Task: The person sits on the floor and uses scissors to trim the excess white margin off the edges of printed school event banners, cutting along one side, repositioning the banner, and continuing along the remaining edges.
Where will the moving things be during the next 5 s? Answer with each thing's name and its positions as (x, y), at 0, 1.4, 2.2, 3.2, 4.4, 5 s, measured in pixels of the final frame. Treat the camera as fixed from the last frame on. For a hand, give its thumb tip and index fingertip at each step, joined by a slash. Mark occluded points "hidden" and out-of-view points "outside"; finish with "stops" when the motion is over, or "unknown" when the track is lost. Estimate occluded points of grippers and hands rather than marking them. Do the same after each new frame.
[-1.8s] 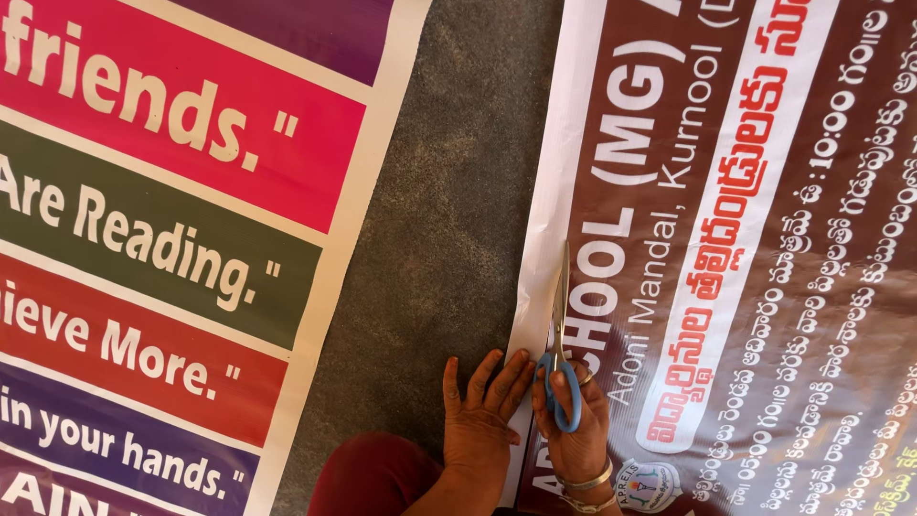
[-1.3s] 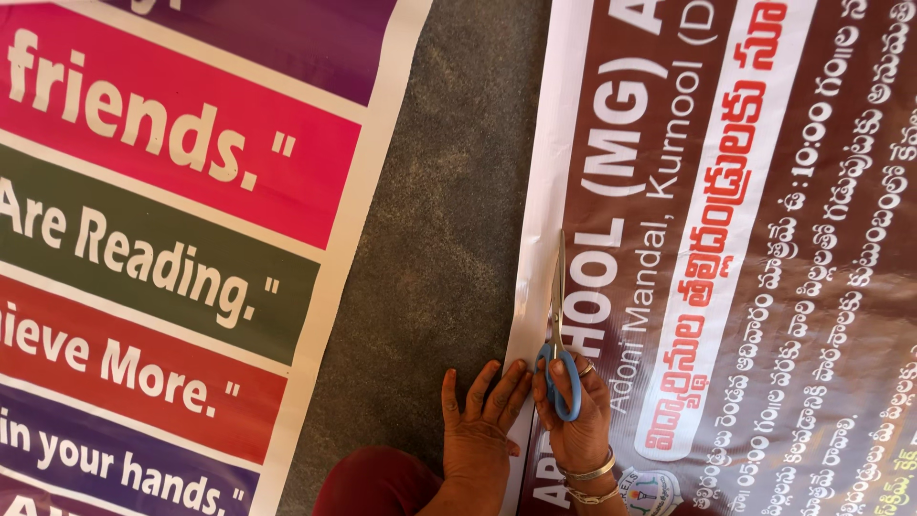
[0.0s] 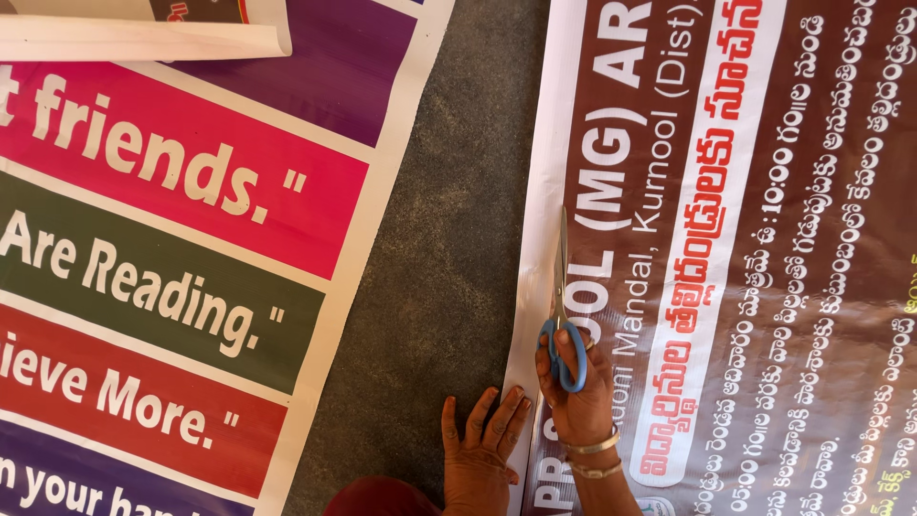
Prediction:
blue-handled scissors: (560, 307) (560, 283) (570, 241) (575, 202) (591, 119) (592, 83)
left hand: (528, 474)/(520, 404) (525, 395)/(530, 345) (530, 396)/(535, 344) (528, 400)/(533, 348) stops
right hand: (564, 333)/(550, 340) (566, 311)/(550, 322) (575, 266)/(557, 280) (578, 225)/(563, 241) (592, 135)/(581, 160) (598, 97)/(586, 128)

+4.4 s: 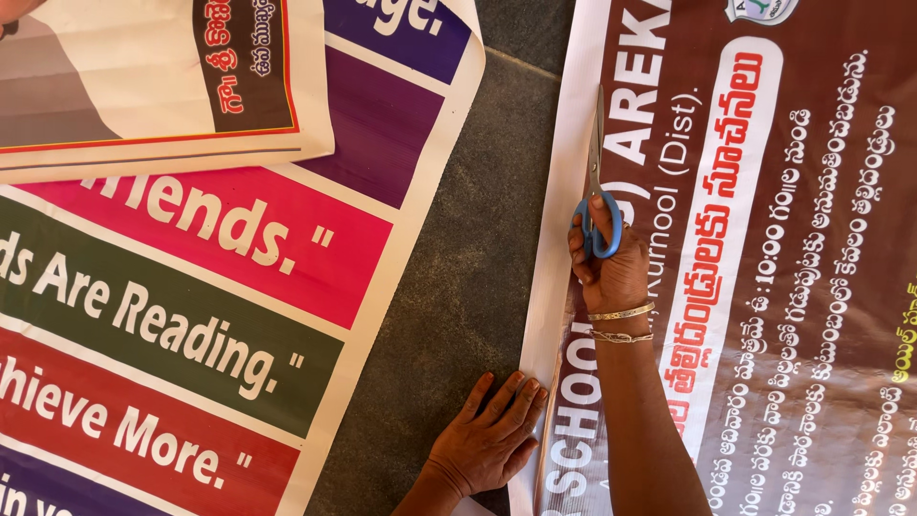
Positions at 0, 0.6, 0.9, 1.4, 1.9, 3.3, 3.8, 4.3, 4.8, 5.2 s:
blue-handled scissors: (596, 183) (598, 151) (608, 117) (613, 89) (616, 58) (627, 22) (636, 12) (641, 0) (745, 466) (704, 436)
long white margin strip: (550, 272) (550, 272) (550, 272) (550, 272) (550, 272) (550, 272) (550, 272) (550, 272) (532, 348) (451, 336)
left hand: (534, 445)/(540, 392) (537, 446)/(542, 393) (537, 448)/(542, 395) (540, 450)/(542, 397) (542, 455)/(544, 399) (543, 460)/(545, 404) (545, 459)/(546, 405) (545, 456)/(546, 404) (530, 422)/(536, 380) (455, 346)/(447, 320)
right hand: (598, 198)/(587, 218) (604, 165)/(592, 189) (611, 131)/(599, 158) (616, 100)/(604, 132) (621, 63)/(611, 98) outside/(625, 37) outside/(629, 10) outside (692, 467)/(736, 491) (680, 457)/(728, 462)

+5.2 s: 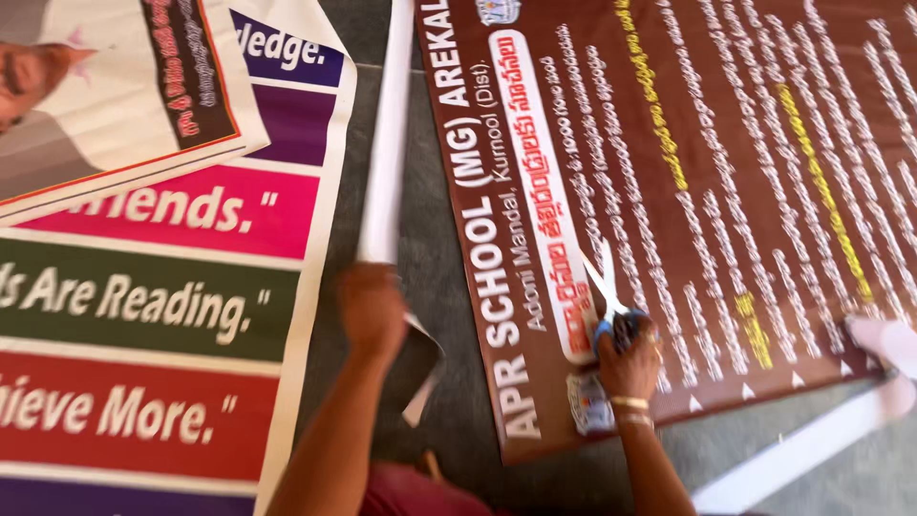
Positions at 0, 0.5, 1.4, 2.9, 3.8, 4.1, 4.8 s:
blue-handled scissors: (612, 302) (660, 305) (758, 257) (764, 340) (589, 355) (572, 333) (557, 462)
brown school banner: (688, 208) (696, 221) (669, 201) (774, 230) (683, 252) (670, 249) (679, 273)
long white margin strip: (377, 244) (322, 238) stops
left hand: (396, 293)/(385, 276) (457, 281)/(415, 275) (403, 318)/(403, 323) (516, 326)/(516, 290) (517, 350)/(477, 334) (516, 346)/(481, 321) (517, 350)/(486, 339)
right hand: (604, 328)/(637, 315) (643, 317)/(676, 314) (748, 276)/(784, 261) (758, 360)/(786, 344) (586, 382)/(591, 368) (565, 358)/(573, 348) (573, 486)/(549, 498)

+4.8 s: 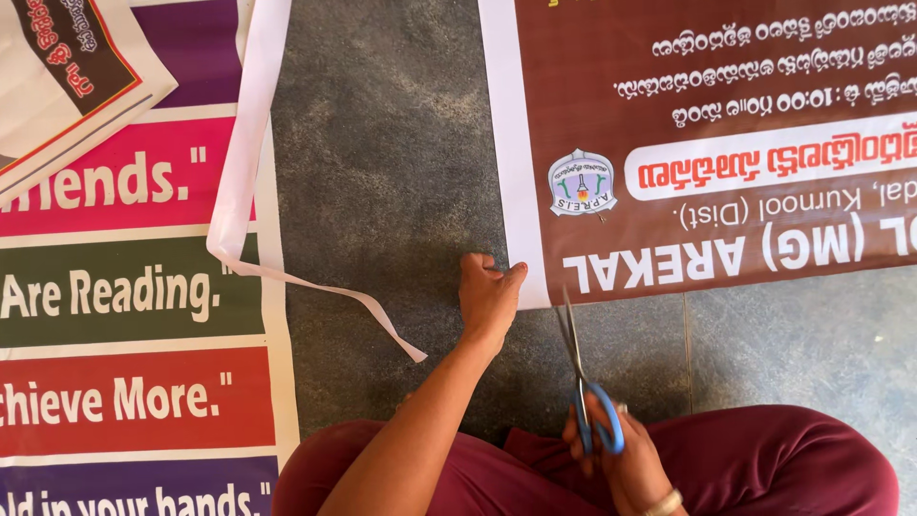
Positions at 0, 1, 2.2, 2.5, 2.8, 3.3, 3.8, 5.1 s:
blue-handled scissors: (580, 376) (564, 371) (557, 365) (559, 363) (560, 356) (560, 343) (558, 330) (550, 297)
brown school banner: (716, 143) (684, 185) (691, 175) (692, 174) (692, 173) (699, 169) stops
left hand: (524, 267)/(490, 259) (540, 311)/(541, 310) (536, 316)/(535, 319) (536, 317)/(536, 318) (539, 322)/(537, 322) (543, 329)/(538, 325) (541, 333)/(539, 329) (534, 351)/(539, 339)
right hand: (599, 398)/(575, 411) (574, 393)/(563, 403) (568, 387)/(557, 397) (569, 386)/(560, 395) (569, 379)/(560, 388) (572, 366)/(562, 374) (568, 354)/(558, 364) (558, 317)/(553, 329)

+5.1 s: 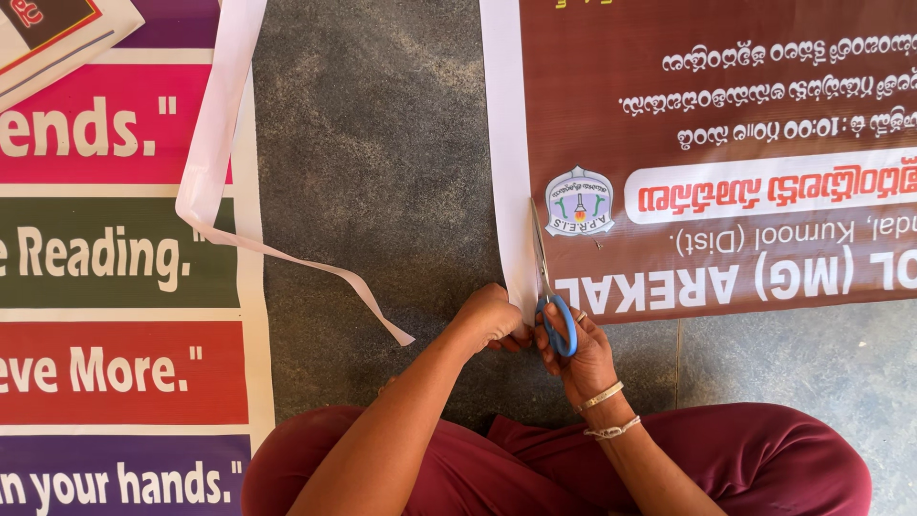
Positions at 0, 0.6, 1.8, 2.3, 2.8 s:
blue-handled scissors: (546, 284) (547, 270) (546, 240) stops
left hand: (524, 337)/(530, 325) (528, 341)/(531, 332) (533, 353)/(529, 348) (510, 328)/(518, 254) (527, 367)/(531, 303)
right hand: (553, 305)/(546, 316) (552, 290)/(546, 302) (551, 260)/(544, 274) stops

